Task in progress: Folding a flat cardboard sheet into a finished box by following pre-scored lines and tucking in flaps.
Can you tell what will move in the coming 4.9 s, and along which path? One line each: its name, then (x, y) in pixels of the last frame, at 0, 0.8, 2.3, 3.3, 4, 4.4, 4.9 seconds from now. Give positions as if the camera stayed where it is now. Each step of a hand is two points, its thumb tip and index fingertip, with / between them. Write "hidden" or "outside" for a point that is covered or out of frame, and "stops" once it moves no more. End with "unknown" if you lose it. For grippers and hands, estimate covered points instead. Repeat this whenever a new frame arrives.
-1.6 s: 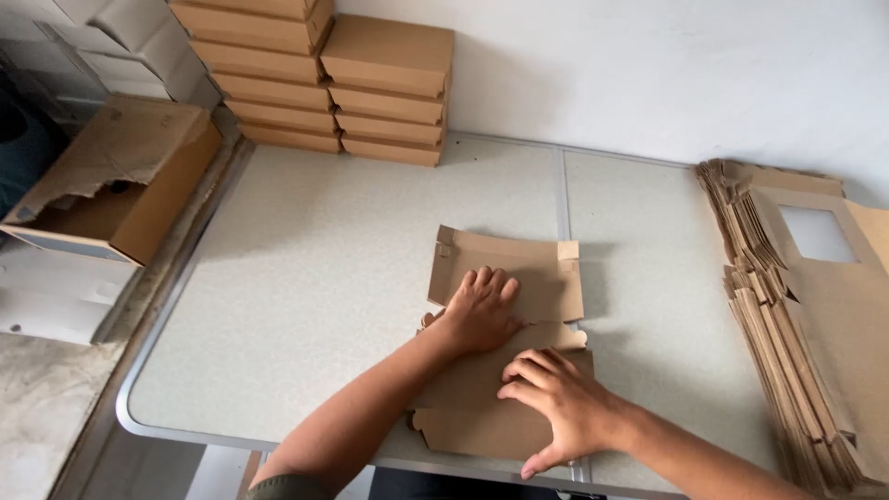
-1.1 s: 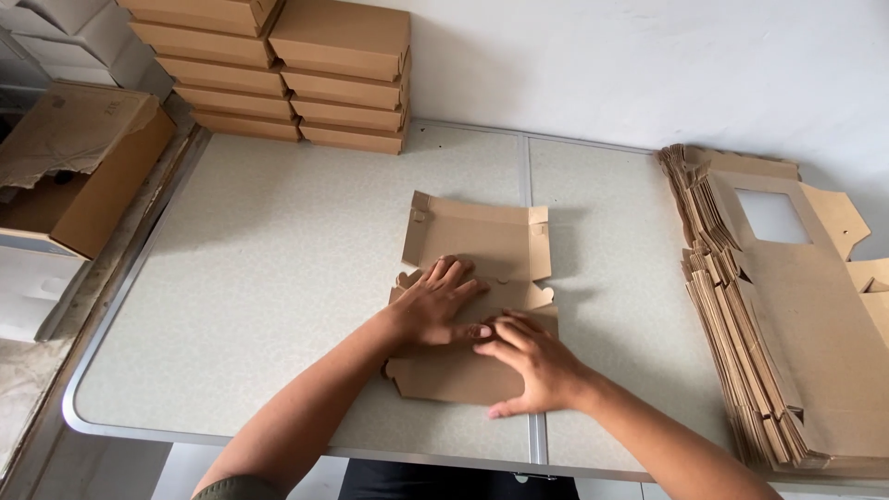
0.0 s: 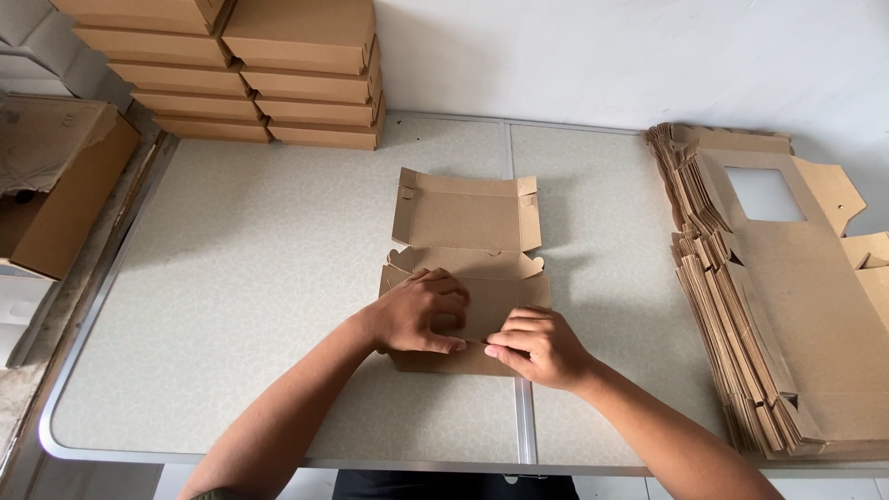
left hand: (464, 354)/(460, 331) (440, 314)/(444, 312) (469, 329)/(442, 305) (466, 326)/(443, 302) (430, 324)/(418, 298) (413, 332)/(421, 295) (419, 327)/(421, 297)
right hand: (488, 349)/(490, 351) (494, 331)/(498, 307) (486, 329)/(495, 298) (489, 328)/(495, 296) (510, 329)/(506, 293) (521, 333)/(513, 297) (504, 329)/(507, 297)

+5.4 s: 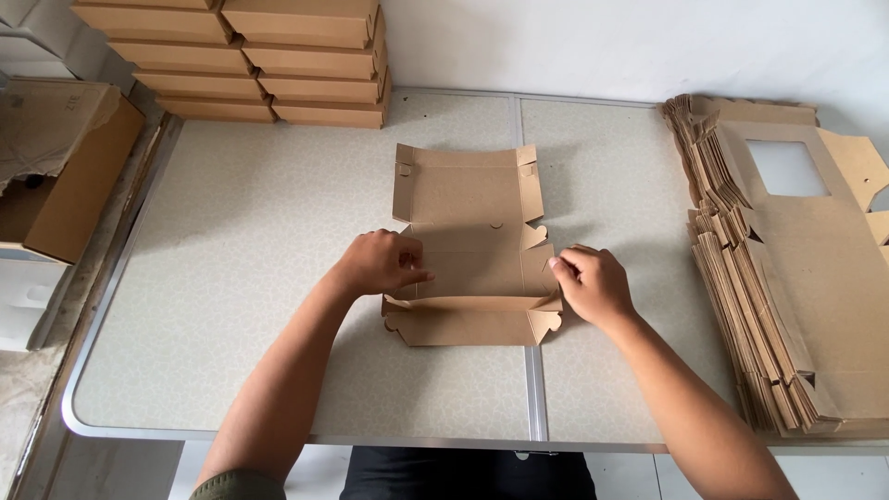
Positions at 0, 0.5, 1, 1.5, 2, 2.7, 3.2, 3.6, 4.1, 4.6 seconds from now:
left hand: (431, 275)/(412, 269) (426, 282)/(412, 269) (428, 283)/(412, 270) (429, 282)/(413, 271) (424, 278)/(391, 262) (426, 275)/(382, 269) stops
right hand: (557, 263)/(566, 281) (560, 283)/(552, 263) (559, 282)/(553, 257) (532, 290)/(524, 273) (512, 301)/(511, 294) (509, 304)/(510, 296) (504, 315)/(508, 292) (500, 323)/(504, 295) (523, 269)/(523, 265) (523, 283)/(524, 253)

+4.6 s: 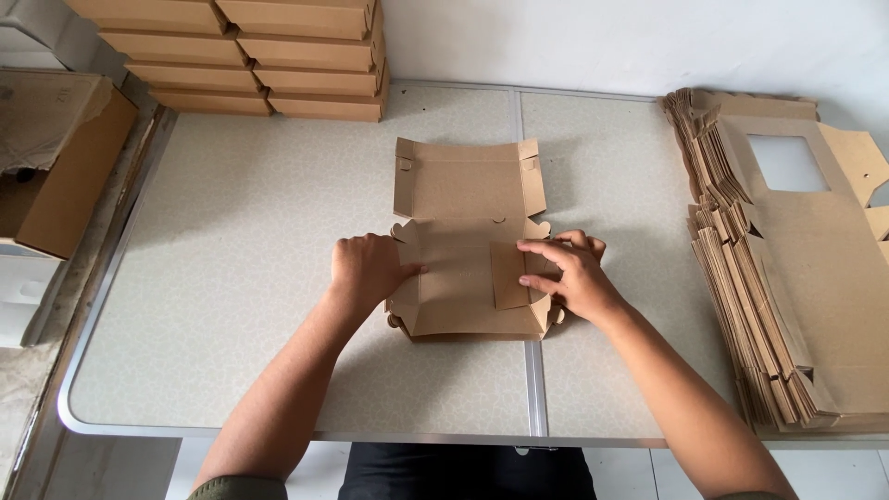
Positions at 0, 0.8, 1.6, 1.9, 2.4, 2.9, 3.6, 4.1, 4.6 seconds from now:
left hand: (427, 270)/(382, 268) (451, 264)/(427, 266) (434, 314)/(433, 247) (437, 317)/(433, 245) (440, 312)/(440, 233) (444, 293)/(445, 245) (416, 295)/(439, 253) (420, 294)/(436, 258) (424, 279)/(435, 255)

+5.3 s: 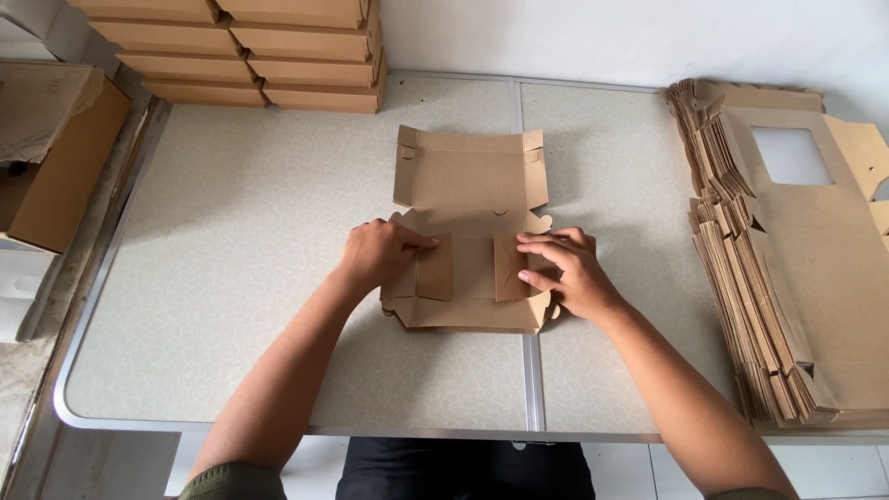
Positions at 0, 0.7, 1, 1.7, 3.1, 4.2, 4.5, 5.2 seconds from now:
left hand: (415, 248)/(433, 242) (416, 278)/(431, 245) (416, 296)/(431, 245) (415, 291)/(430, 246) (444, 265)/(427, 252) (525, 282)/(509, 290) (521, 270)/(509, 276) (508, 258)/(499, 269)
right hand: (522, 273)/(520, 252) (522, 273)/(520, 253) (522, 273)/(520, 253) (521, 273)/(521, 253) (520, 315)/(525, 297) (521, 298)/(532, 286) (523, 306)/(525, 275) (520, 292)/(520, 275)

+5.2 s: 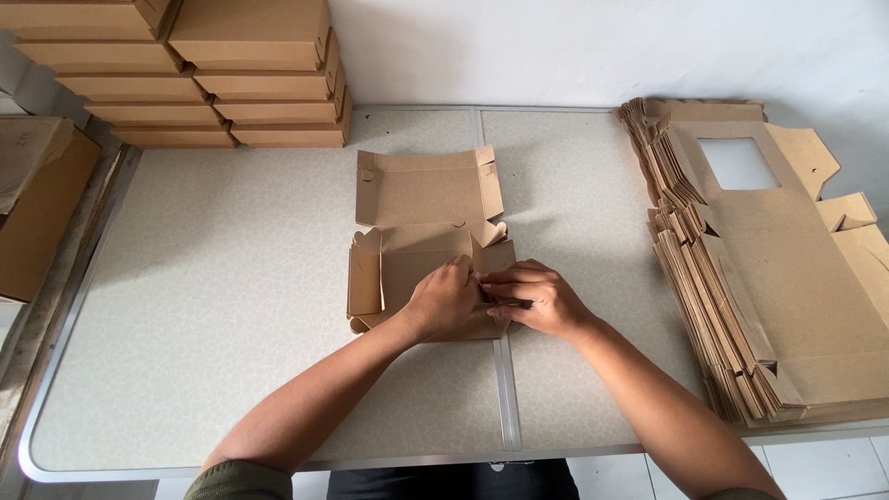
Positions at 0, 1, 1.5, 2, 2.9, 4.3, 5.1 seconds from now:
left hand: (474, 277)/(467, 289) (471, 274)/(468, 286) (485, 281)/(475, 292) (485, 279)/(479, 284) (416, 265)/(426, 241) (392, 279)/(394, 274) (392, 275)/(390, 268)
right hand: (486, 310)/(485, 293) (489, 313)/(485, 293) (487, 308)/(486, 291) (483, 318)/(486, 285) (492, 303)/(488, 275) (368, 324)/(361, 315) (374, 309)/(365, 308)

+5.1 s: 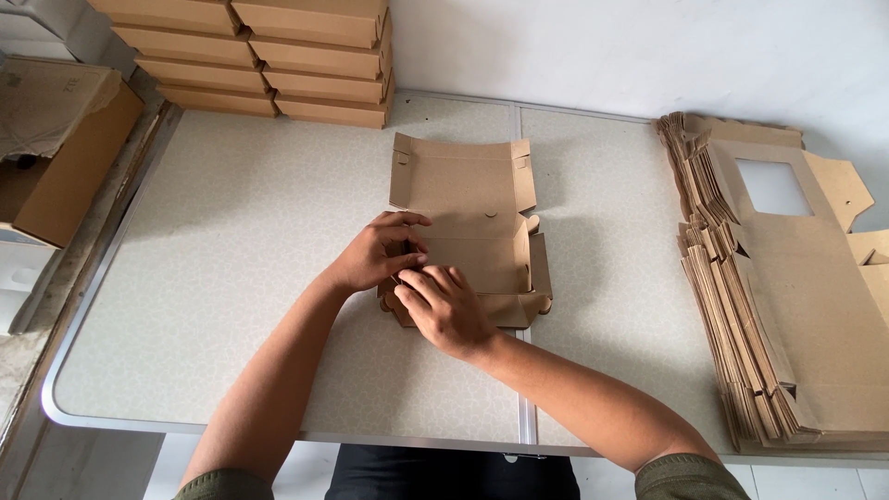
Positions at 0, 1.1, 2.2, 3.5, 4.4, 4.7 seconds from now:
brown cardboard box blank: (461, 231) (462, 225) (454, 217) (450, 212) stops
left hand: (427, 260)/(424, 253) (426, 260)/(424, 256) (417, 238)/(408, 239) (416, 236)/(406, 236) (419, 236)/(408, 239) (421, 241)/(410, 239)
right hand: (407, 292)/(399, 289) (414, 296)/(408, 293) (421, 279)/(408, 265) (418, 288)/(414, 280) (417, 295)/(417, 298) (416, 290)/(415, 292)

